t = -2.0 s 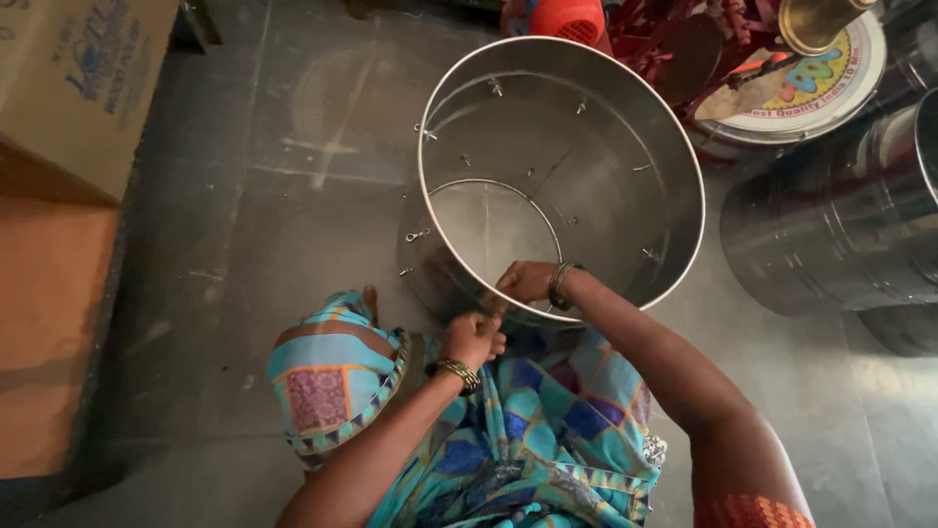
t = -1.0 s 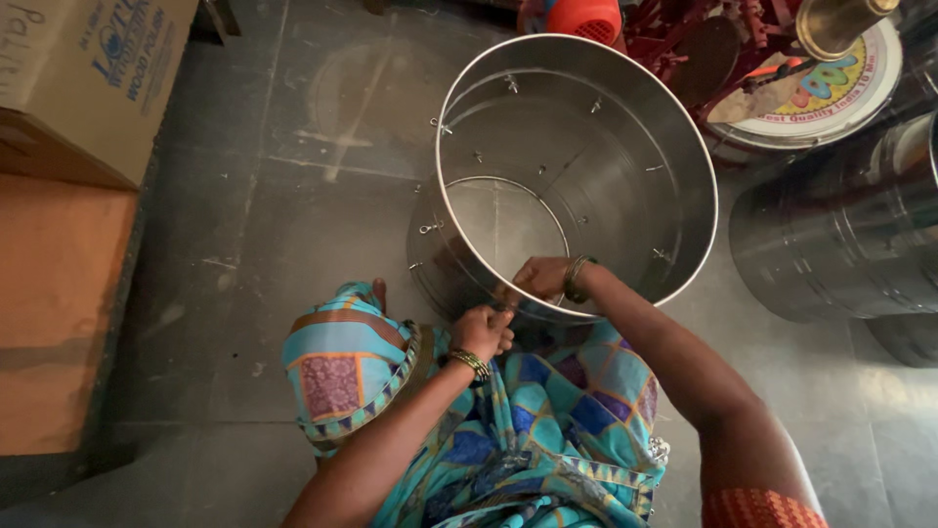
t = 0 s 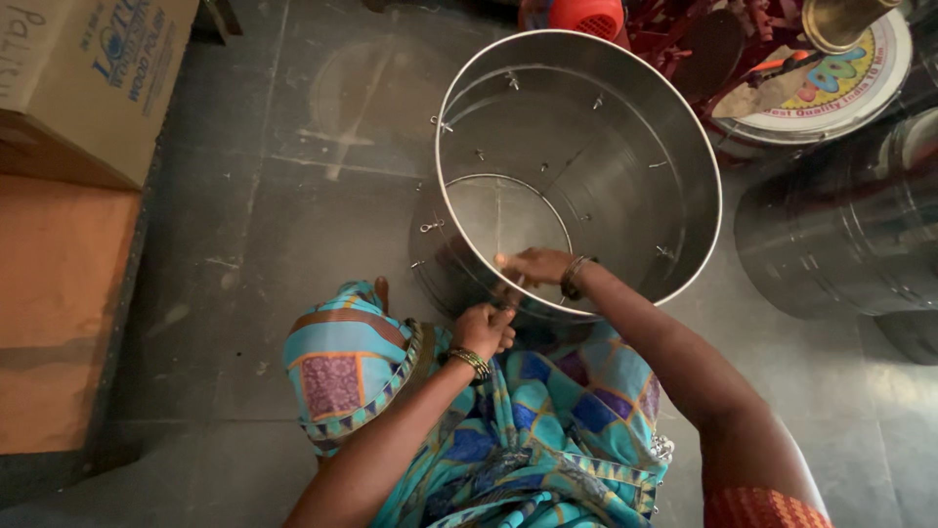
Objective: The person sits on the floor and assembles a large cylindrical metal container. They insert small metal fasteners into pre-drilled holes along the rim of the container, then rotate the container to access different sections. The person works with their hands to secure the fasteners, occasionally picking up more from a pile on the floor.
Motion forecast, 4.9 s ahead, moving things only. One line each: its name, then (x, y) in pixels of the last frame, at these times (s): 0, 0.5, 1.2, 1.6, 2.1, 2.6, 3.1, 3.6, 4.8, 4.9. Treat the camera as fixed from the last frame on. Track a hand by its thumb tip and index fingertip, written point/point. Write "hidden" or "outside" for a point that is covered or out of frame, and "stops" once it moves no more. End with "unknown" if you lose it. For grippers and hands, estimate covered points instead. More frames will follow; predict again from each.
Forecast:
right hand: (499, 259)/(507, 283) (501, 260)/(505, 287) (498, 279)/(516, 297) (500, 253)/(500, 282) (501, 270)/(503, 290) (516, 302)/(513, 301) (516, 305)/(506, 301) (517, 307)/(508, 302) (518, 306)/(526, 303) (516, 304)/(519, 303)

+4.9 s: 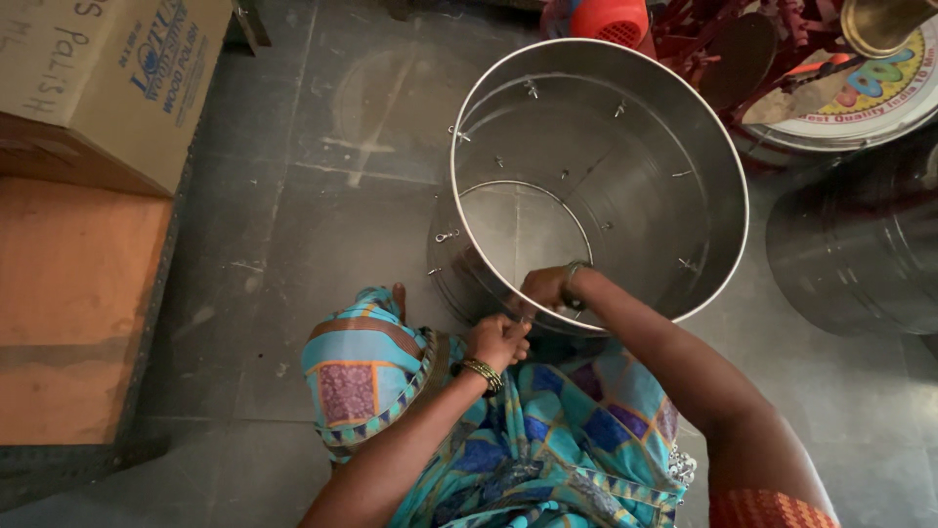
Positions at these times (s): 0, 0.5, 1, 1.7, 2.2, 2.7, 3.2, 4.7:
right hand: (526, 320)/(529, 318) (530, 322)/(519, 315) (526, 325)/(519, 318) (531, 319)/(529, 320) (532, 321)/(519, 319) (529, 319)/(517, 314) (529, 321)/(519, 318) (586, 222)/(575, 217)

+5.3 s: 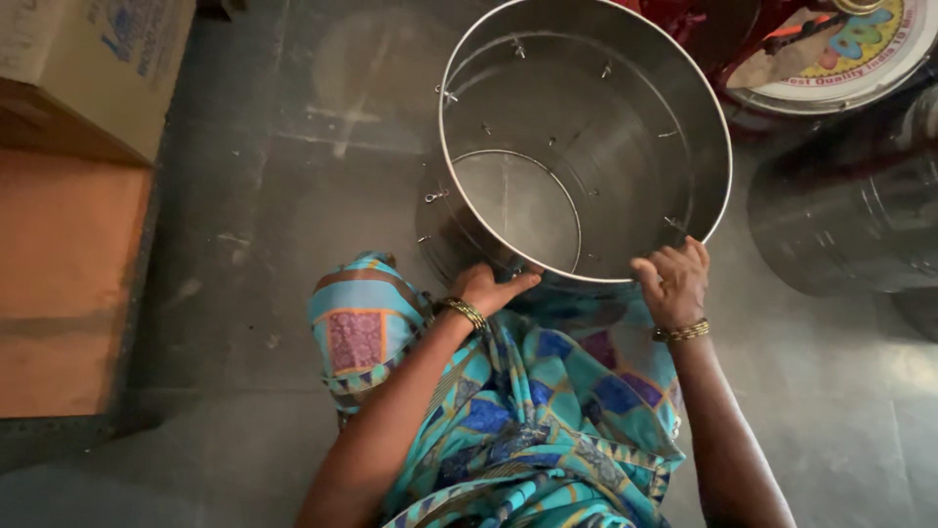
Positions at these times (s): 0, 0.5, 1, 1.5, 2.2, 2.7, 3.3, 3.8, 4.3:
large steel cylindrical container: (577, 148) (559, 154) (591, 164) (596, 156) (566, 141) (558, 151) (556, 151) (639, 149) (653, 166)
left hand: (535, 282)/(491, 286) (528, 270)/(493, 268) (508, 265)/(469, 217) (506, 245)/(462, 198) (460, 236)/(459, 219) (469, 236)/(472, 221) (469, 245)/(463, 215) (593, 229)/(563, 204) (734, 207)/(710, 197)
right hand: (631, 261)/(651, 272) (580, 284)/(616, 282) (536, 289)/(547, 276) (748, 354)/(749, 349) (606, 398)/(608, 400) (611, 370)/(627, 366) (613, 376)/(619, 382) (647, 387)/(653, 391) (670, 398)/(654, 408)

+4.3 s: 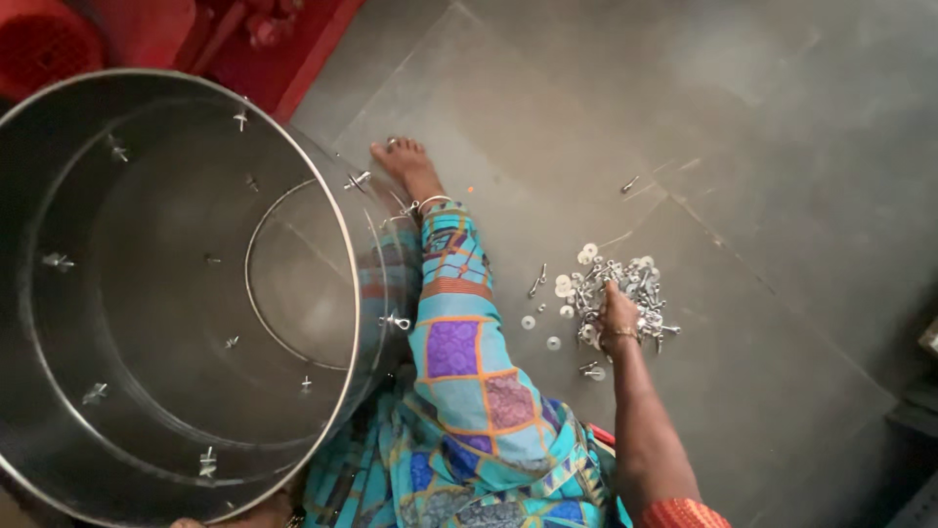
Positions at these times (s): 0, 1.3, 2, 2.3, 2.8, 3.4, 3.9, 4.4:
large steel cylindrical container: (191, 301) (155, 405) outside stops
metal eye bolt: hidden (534, 341) (462, 511) outside (360, 484) outside outside (371, 483)
round metal washer: hidden hidden hidden hidden (376, 507) (383, 487) (356, 506) (349, 504)
small metal wing nut: hidden hidden hidden hidden (342, 479) (350, 460) (348, 452) (305, 517)
left hand: (392, 142)/(382, 128) (398, 379)/(413, 365) outside/(419, 527) outside/(407, 524) (348, 472)/(368, 457) outside outside (372, 496)/(369, 485)
right hand: (609, 275)/(604, 297) (524, 329)/(528, 341) outside outside (346, 484)/(345, 487) (355, 450)/(348, 468) (353, 436)/(345, 459) (304, 513)/(308, 515)

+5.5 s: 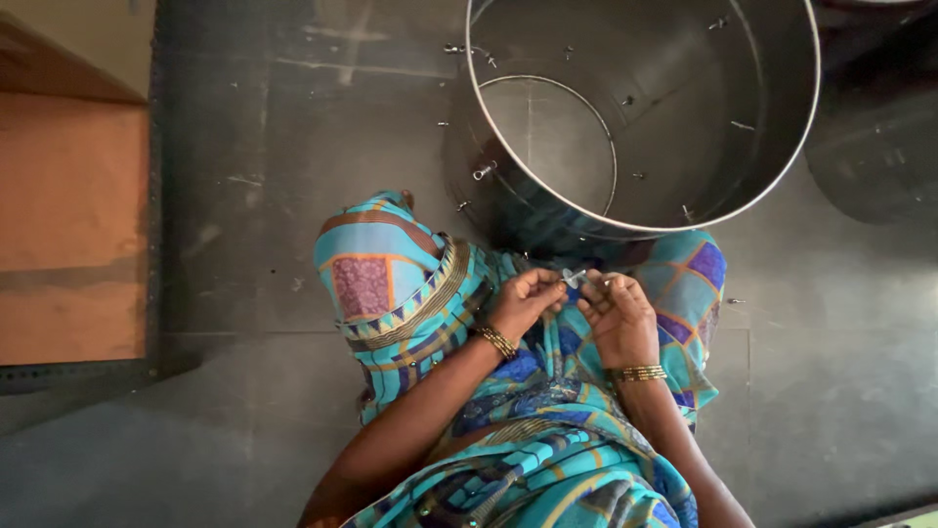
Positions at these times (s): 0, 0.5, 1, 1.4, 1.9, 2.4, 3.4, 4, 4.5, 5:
large steel cylindrical container: (630, 103) (630, 103) (630, 103) (630, 103) (604, 84) (646, 144) stops
metal eye bolt: (570, 279) (567, 248) (566, 241) (559, 251) (551, 252) (530, 290) (515, 280) (523, 268) stops
round metal washer: (573, 279) (571, 242) (568, 233) hidden hidden hidden hidden hidden hidden hidden
small metal wing nut: (607, 283) (608, 287) (604, 291) (621, 269) (580, 258) (549, 288) hidden hidden hidden hidden
left hand: (561, 288)/(562, 284) (561, 261)/(559, 261) (565, 255)/(562, 254) (559, 258)/(558, 259) (550, 259)/(550, 263) (518, 282)/(527, 296) (513, 278)/(512, 284) (518, 274)/(516, 280) stops
right hand: (621, 283)/(614, 282) (623, 285)/(614, 285) (619, 287)/(609, 290) (622, 274)/(629, 264) (578, 264)/(586, 252) (555, 293)/(557, 282) (527, 258)/(539, 254) (532, 259)/(535, 253) (531, 257)/(534, 260) (531, 256)/(540, 266)

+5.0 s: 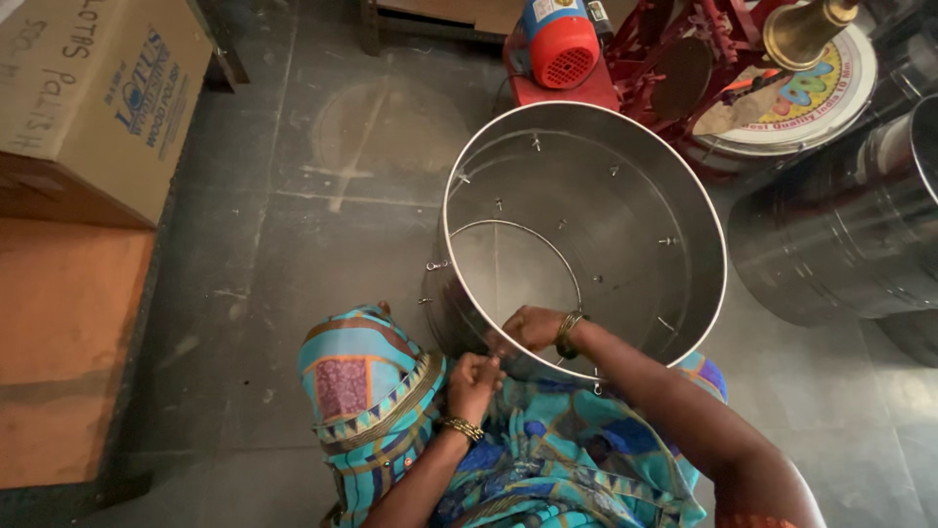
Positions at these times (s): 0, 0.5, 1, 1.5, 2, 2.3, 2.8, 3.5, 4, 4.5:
right hand: (500, 342)/(508, 352) (496, 349)/(491, 343) (491, 343)/(496, 341) (488, 317)/(490, 337) (489, 311)/(493, 333) (487, 314)/(491, 337) (489, 307)/(489, 329) (482, 319)/(492, 343) (485, 318)/(488, 341) (497, 355)/(490, 353)

